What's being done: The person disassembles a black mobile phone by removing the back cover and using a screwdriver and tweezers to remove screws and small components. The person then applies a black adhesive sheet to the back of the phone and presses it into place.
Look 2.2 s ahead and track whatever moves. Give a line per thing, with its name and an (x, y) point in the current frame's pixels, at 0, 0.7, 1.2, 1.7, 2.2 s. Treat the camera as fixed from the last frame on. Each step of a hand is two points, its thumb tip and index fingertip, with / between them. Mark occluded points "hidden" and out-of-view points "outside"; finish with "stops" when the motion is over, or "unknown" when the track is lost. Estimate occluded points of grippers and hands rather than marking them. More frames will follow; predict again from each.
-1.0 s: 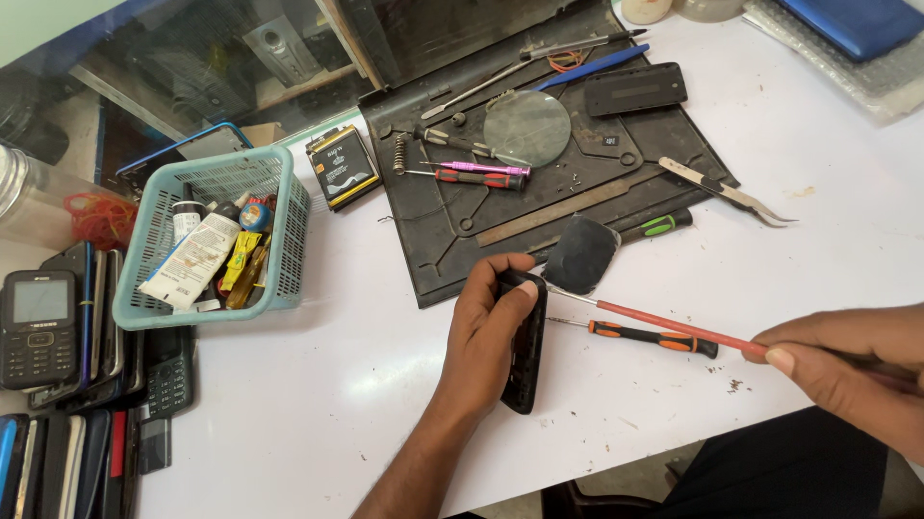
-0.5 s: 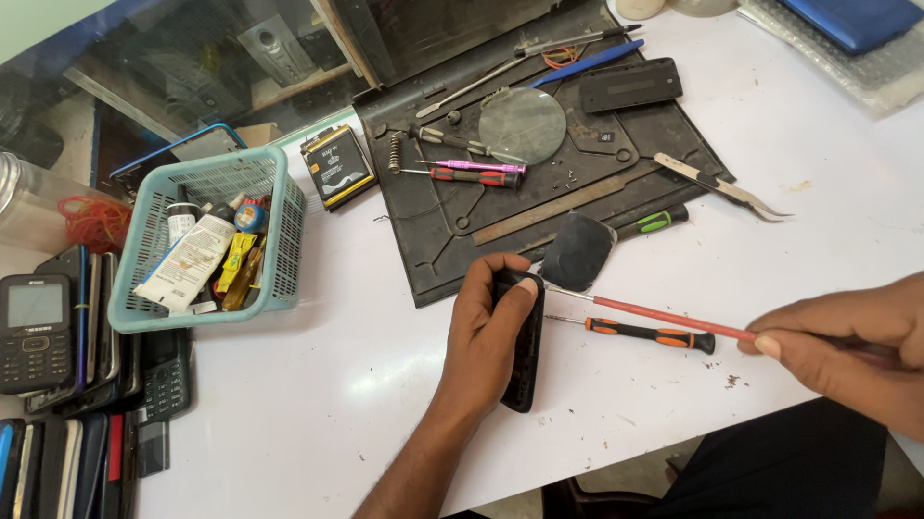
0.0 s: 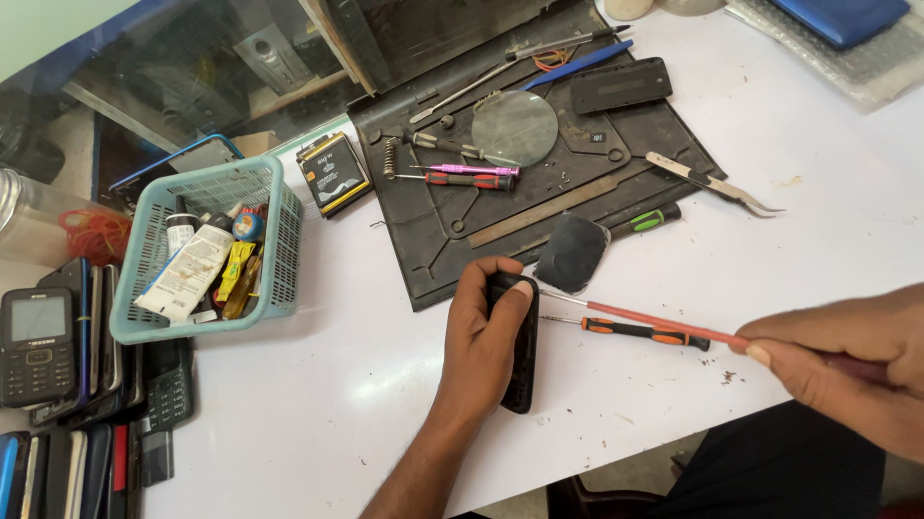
long red screwdriver: (707, 334) (697, 323) (702, 349) (700, 359) (692, 342)
left hand: (522, 289)/(523, 272) (519, 290)/(520, 278) (540, 289)/(520, 280) (532, 296)/(511, 287) (532, 293)/(517, 289)
right hand: (744, 357)/(728, 345) (742, 370)/(720, 314) (737, 383)/(726, 372) (741, 389)/(722, 382) (734, 393)/(705, 332)

